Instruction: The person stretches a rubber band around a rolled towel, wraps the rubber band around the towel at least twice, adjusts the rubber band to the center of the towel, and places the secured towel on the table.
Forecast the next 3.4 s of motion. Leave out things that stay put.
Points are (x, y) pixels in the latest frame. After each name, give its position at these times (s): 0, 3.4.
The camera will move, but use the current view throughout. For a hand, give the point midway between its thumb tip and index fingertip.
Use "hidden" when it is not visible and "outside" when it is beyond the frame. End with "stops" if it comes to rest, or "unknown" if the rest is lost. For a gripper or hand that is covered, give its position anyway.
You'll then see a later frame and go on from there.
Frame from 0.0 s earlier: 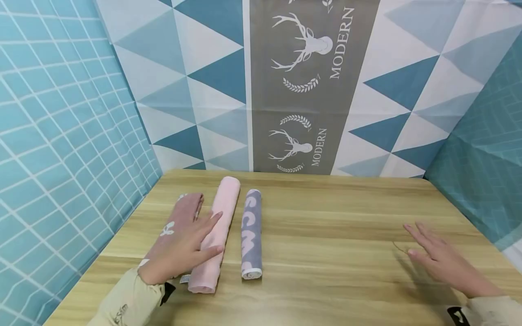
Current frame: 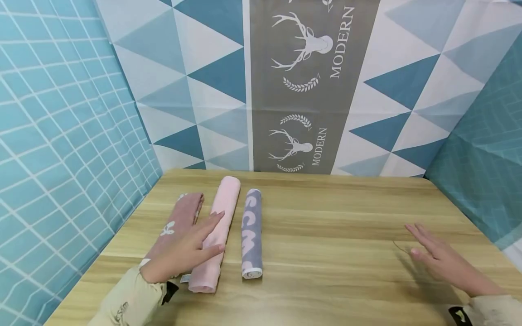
left hand: (218, 230) (257, 214)
right hand: (407, 236) (426, 249)

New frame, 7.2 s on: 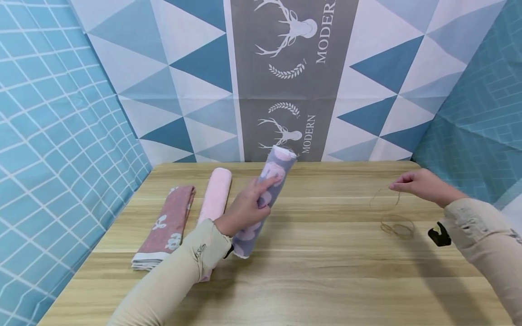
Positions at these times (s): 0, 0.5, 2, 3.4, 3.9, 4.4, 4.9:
rolled purple towel with pink letters: (263, 201) (266, 204) (286, 207) (284, 205) (283, 199) (276, 199) (270, 199)
thin yellow rubber band: (385, 198) (369, 198) (336, 171) (307, 185) (300, 184) (302, 178) (300, 172)
left hand: (270, 193) (273, 197) (294, 213) (295, 203) (287, 183) (277, 179) (270, 178)
right hand: (389, 191) (367, 193) (324, 157) (298, 177) (305, 187) (317, 186) (323, 181)

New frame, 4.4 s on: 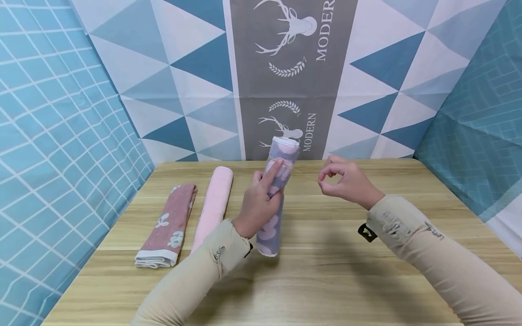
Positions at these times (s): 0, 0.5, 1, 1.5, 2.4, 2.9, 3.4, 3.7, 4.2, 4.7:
rolled purple towel with pink letters: (276, 197) (270, 197) (266, 197) (267, 198) (266, 201) (265, 197) (266, 193) (263, 194) (264, 199) (277, 216)
thin yellow rubber band: (302, 176) (300, 169) (296, 175) (298, 173) (297, 184) (298, 180) (303, 171) (302, 177) (308, 175) (309, 193)
left hand: (277, 177) (270, 176) (264, 175) (268, 177) (268, 178) (264, 177) (263, 173) (261, 173) (265, 178) (284, 194)
right hand: (317, 184) (323, 179) (315, 189) (318, 172) (310, 193) (319, 187) (334, 181) (330, 193) (340, 183) (303, 190)

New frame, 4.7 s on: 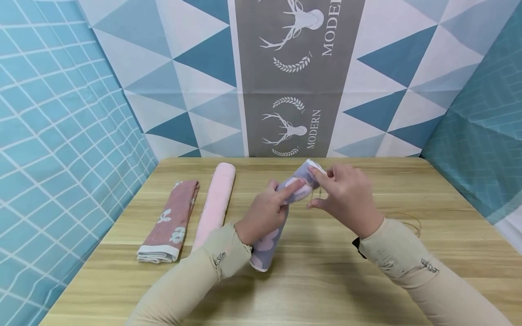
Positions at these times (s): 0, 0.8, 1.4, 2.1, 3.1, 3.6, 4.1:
rolled purple towel with pink letters: (280, 216) (279, 218) (280, 223) (289, 216) (262, 197) (265, 200) (273, 203)
thin yellow rubber band: (312, 193) (311, 198) (312, 192) (309, 188) (285, 172) (294, 174) (289, 178)
left hand: (287, 193) (292, 201) (291, 209) (295, 193) (259, 167) (263, 171) (270, 169)
right hand: (307, 190) (302, 200) (316, 188) (306, 188) (309, 202) (322, 174) (296, 200)

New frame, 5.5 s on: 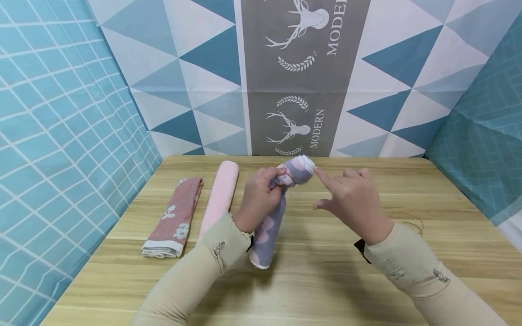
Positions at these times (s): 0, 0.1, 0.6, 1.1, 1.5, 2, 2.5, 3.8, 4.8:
rolled purple towel with pink letters: (275, 210) (277, 212) (274, 212) (284, 225) (284, 229) (290, 240) (285, 244) (299, 229) (293, 193)
thin yellow rubber band: (303, 187) (304, 189) (306, 190) (317, 201) (318, 203) (321, 211) (323, 215) (313, 188) (281, 166)
left hand: (279, 181) (280, 182) (282, 183) (302, 197) (306, 211) (306, 229) (311, 222) (299, 193) (277, 171)
right hand: (313, 192) (316, 194) (320, 190) (308, 203) (315, 204) (323, 211) (321, 225) (320, 190) (293, 189)

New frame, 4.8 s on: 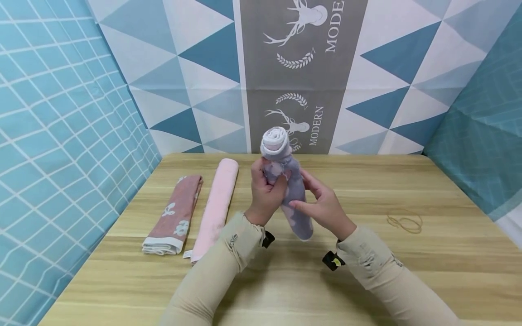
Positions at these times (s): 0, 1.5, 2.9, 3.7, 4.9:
rolled purple towel with pink letters: (292, 188) (307, 205) (306, 235) (316, 245) (308, 228)
thin yellow rubber band: (280, 161) (288, 190) (283, 198) (295, 210) (292, 205)
left hand: (276, 167) (274, 186) (279, 185) (287, 187) (276, 197)
right hand: (292, 184) (305, 199) (284, 193) (294, 217) (291, 202)

